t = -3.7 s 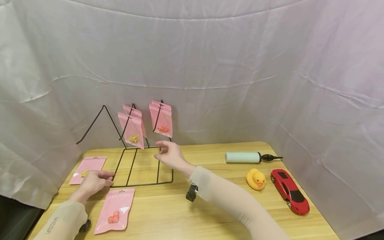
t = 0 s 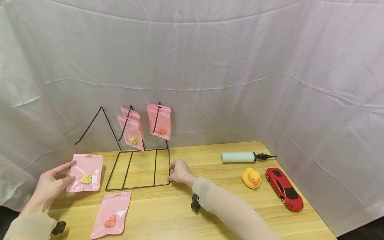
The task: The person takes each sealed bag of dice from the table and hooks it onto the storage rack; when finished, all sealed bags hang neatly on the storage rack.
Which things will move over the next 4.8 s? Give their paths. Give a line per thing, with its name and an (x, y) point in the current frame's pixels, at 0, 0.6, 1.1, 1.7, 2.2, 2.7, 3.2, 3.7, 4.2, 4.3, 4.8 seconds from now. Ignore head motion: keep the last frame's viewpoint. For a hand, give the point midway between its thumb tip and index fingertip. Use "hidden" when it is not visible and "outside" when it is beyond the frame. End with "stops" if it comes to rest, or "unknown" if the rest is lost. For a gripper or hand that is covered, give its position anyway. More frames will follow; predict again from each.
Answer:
pink bag with yellow dice: hidden (87, 166) (88, 166) (84, 169) (77, 164) (81, 161) (86, 155) (88, 151) (92, 145) (92, 143) (97, 137)

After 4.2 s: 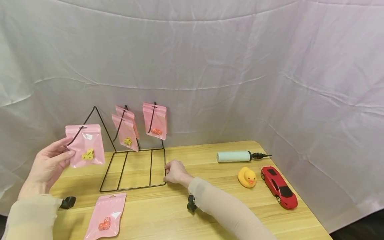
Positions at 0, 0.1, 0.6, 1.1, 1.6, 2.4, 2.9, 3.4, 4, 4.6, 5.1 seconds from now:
pink bag with yellow dice: (85, 145) (86, 143) (90, 137) (94, 131) stops
pink bag with red dice: (106, 217) (106, 217) (106, 217) (106, 217) (106, 217) (106, 217) (106, 217) (107, 216) (107, 215) (107, 210) (104, 203)
left hand: (75, 145) (76, 143) (80, 137) (84, 132) (85, 131) (94, 171) (99, 200) (106, 210) (107, 208) (100, 202) (99, 198)

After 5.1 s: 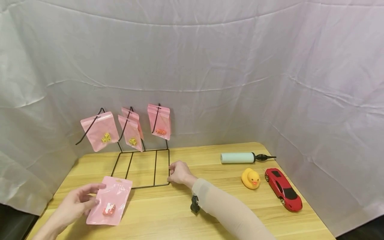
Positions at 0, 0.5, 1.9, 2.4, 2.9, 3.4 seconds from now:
pink bag with red dice: (110, 201) (104, 191) (84, 169) (81, 166) (84, 160) (91, 150)
left hand: (105, 195) (96, 186) (68, 168) (65, 165) (70, 159) (78, 148)

